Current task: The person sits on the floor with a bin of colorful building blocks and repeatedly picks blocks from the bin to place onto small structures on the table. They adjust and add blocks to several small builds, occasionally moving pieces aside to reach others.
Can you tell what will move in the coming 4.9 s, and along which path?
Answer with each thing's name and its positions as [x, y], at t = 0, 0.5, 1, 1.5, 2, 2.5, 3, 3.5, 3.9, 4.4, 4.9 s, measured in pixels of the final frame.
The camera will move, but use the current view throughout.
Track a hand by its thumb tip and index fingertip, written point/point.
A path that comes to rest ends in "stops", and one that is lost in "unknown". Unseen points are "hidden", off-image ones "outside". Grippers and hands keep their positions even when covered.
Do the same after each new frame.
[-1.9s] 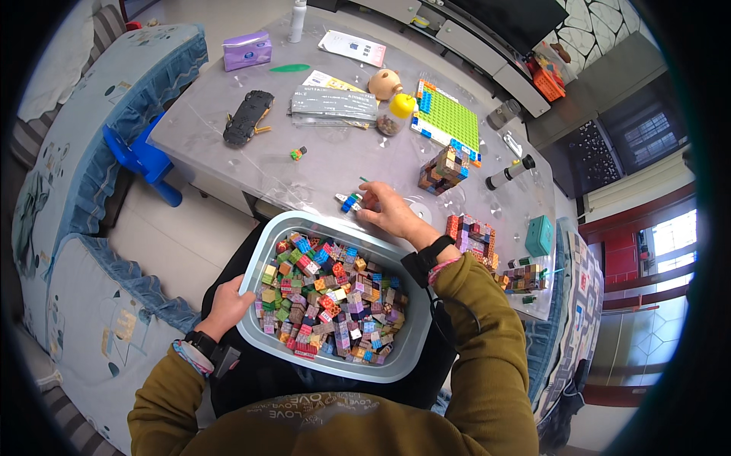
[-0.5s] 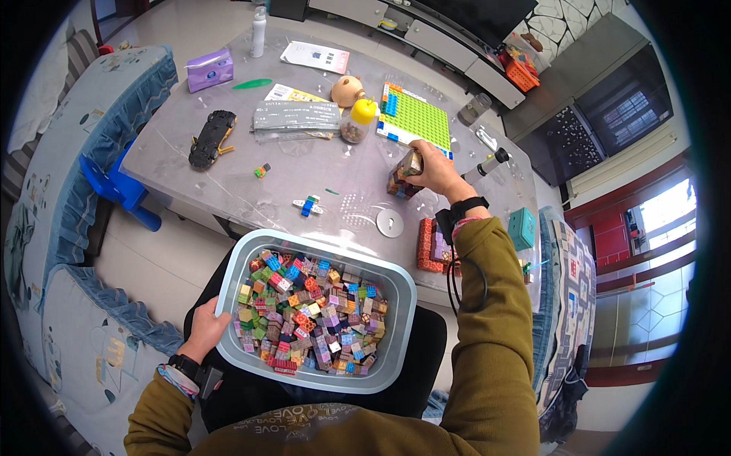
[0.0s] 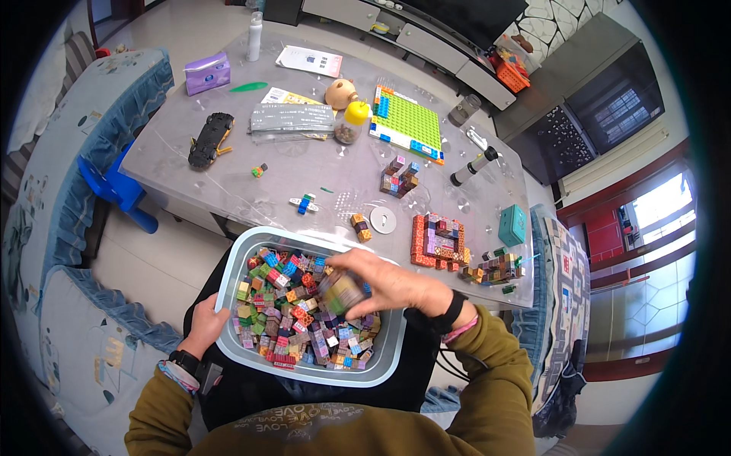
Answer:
dark purple block wall section: [404, 172] [404, 172] [402, 174] [336, 300] hidden hidden hidden hidden hidden hidden hidden
blue and brown block cluster: [394, 186] [394, 186] [394, 186] [394, 186] [388, 177] [386, 191] [360, 298] hidden hidden hidden hidden
orange and black block piece: [361, 227] [361, 227] [361, 227] [361, 227] [361, 227] [361, 227] [361, 227] [355, 220] [343, 279] hidden hidden
right hand: [352, 317]/[331, 261] [397, 198]/[392, 152] [399, 182]/[399, 168] [344, 314]/[332, 281] [380, 196]/[383, 155] [388, 199]/[385, 181] [374, 291]/[364, 261] [351, 226]/[355, 216] [361, 263]/[362, 240] [444, 262]/[453, 218] [476, 270]/[492, 246]

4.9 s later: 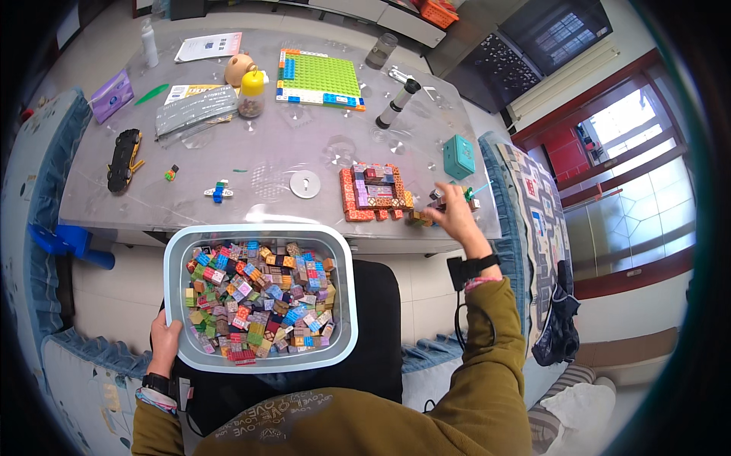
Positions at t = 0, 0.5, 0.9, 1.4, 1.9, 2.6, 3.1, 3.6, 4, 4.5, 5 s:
light blue bin of blocks: [260, 298] [256, 294] [259, 294] [261, 291] [261, 293] [272, 291] [275, 288] [267, 287] [258, 288] [250, 288] [256, 291]
yellow and brown block piece: [421, 215] [414, 214] [398, 220] hidden hidden hidden hidden hidden hidden hidden hidden
left hand: [177, 320]/[179, 311] [173, 317]/[177, 306] [175, 317]/[178, 306] [177, 316]/[181, 305] [179, 319]/[182, 305] [182, 315]/[184, 302] [175, 305]/[178, 293] [171, 311]/[175, 299] [163, 311]/[168, 299] stops
right hand: [425, 213]/[438, 184] [409, 226]/[416, 209] [387, 229]/[394, 211] [355, 255]/[364, 241] [345, 269]/[353, 245] [363, 263]/[372, 244] [363, 263]/[372, 245] [395, 252]/[401, 240] [457, 230]/[473, 216] [445, 213]/[456, 199] [451, 216]/[459, 209]

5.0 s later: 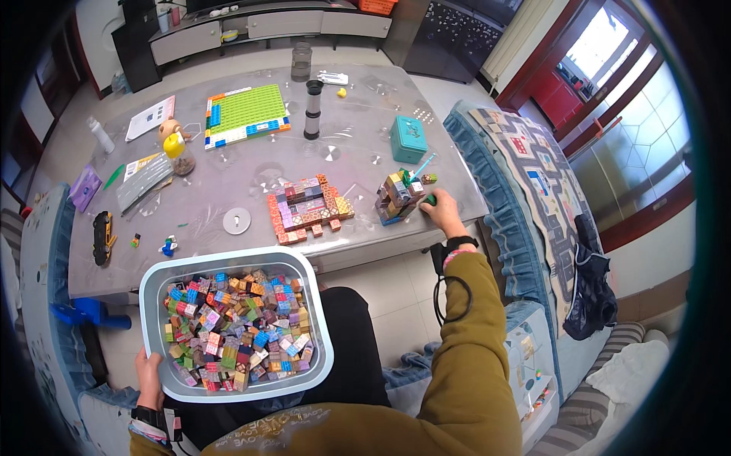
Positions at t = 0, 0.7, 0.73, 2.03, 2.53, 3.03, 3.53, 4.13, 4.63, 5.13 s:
dark green block piece: [429, 199] [270, 323] [273, 320] [278, 314] stops
thin light blue stick: [424, 166] [424, 166] [424, 166] [424, 166] [425, 165] [422, 166] [442, 180] hidden hidden hidden
right hand: [421, 205]/[429, 195] [304, 276]/[307, 252] [327, 259]/[333, 236] [396, 211]/[437, 194] [423, 170]/[434, 172] [427, 154]/[425, 164] [454, 168]/[446, 178] [435, 176]/[438, 172] [408, 193]/[402, 177] [412, 183]/[411, 176]

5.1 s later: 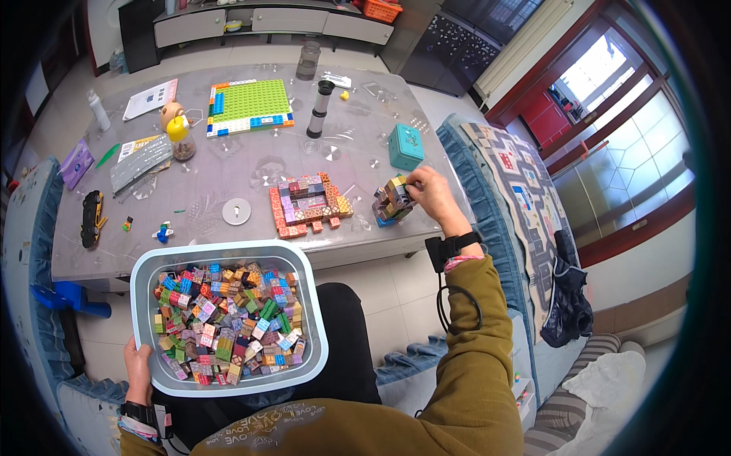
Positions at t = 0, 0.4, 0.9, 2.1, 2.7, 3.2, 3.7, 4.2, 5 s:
small green plant piece: [412, 182] [420, 177] [425, 205] [415, 208] stops
multicolored block house: [394, 199] [394, 199] [394, 199] [394, 199] [394, 199] [394, 199] [391, 198] [382, 179] hidden
right hand: [409, 188]/[409, 182] [427, 176]/[427, 177] [429, 202]/[430, 203] [426, 210]/[438, 206] [363, 260]/[363, 246] [396, 211]/[410, 166] [386, 203]/[392, 177] [375, 193]/[378, 165] [387, 226]/[378, 187]

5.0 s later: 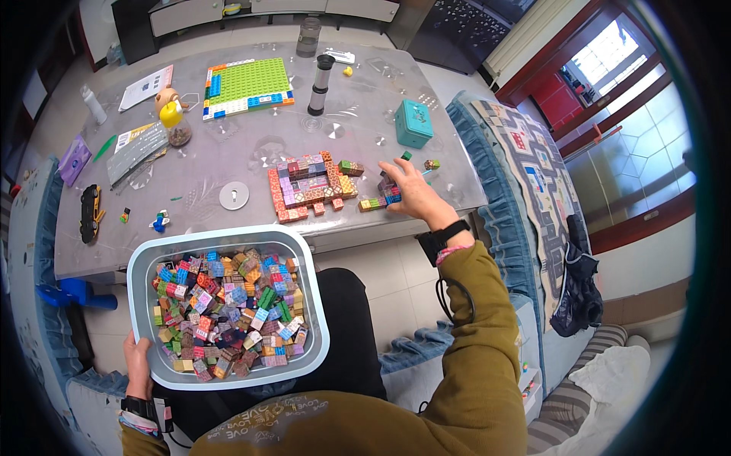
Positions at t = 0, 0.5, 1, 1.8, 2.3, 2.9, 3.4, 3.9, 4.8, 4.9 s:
purple and gray block cluster: [388, 182] [389, 186] [275, 272] hidden hidden hidden hidden hidden hidden hidden
blue and red block base: [393, 197] [393, 197] [393, 197] [404, 179] [403, 175] [322, 237] hidden hidden hidden hidden
yellow and green block strip: [371, 204] [371, 204] [371, 204] [371, 204] [371, 204] [368, 200] [365, 196] [338, 228] hidden hidden
left hand: [146, 341]/[150, 330] [147, 341]/[149, 330] [147, 338]/[151, 326] [153, 328]/[155, 315] [157, 322]/[159, 309] [155, 333]/[158, 319] [154, 334]/[157, 324] [151, 336]/[155, 326] [146, 344]/[149, 331] [146, 343]/[149, 331]
right hand: [394, 207]/[384, 165] [392, 201]/[387, 187] [285, 281]/[267, 263] [405, 191]/[394, 160] [405, 191]/[395, 161] [330, 252]/[307, 203] [365, 203]/[364, 186] [344, 238]/[338, 221] [426, 157]/[430, 152] [424, 153]/[428, 148]

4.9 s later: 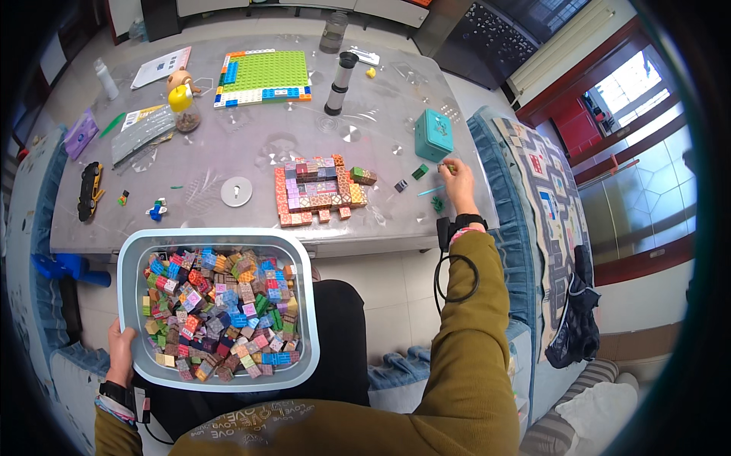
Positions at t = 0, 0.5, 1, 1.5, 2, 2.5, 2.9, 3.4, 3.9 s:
small lime and brown block piece: [450, 169] [430, 167] [425, 170] [406, 180] [296, 258] hidden hidden hidden hidden
small dark green block: [419, 172] [417, 174] [418, 171] [403, 183] [293, 288] hidden hidden hidden hidden
small gray and black block: [401, 186] [401, 186] [401, 186] [395, 190] [293, 301] hidden hidden hidden hidden
purple and dark block section: [311, 184] [311, 184] [311, 184] [311, 184] [311, 184] [311, 184] [304, 190] [300, 195] [304, 191]
right hand: [441, 167]/[446, 162] [414, 170]/[420, 161] [412, 178]/[417, 167] [392, 195]/[398, 174] [311, 309]/[292, 272] [328, 216]/[307, 156] [322, 210]/[284, 174] [315, 216]/[285, 192] [316, 197]/[292, 185]

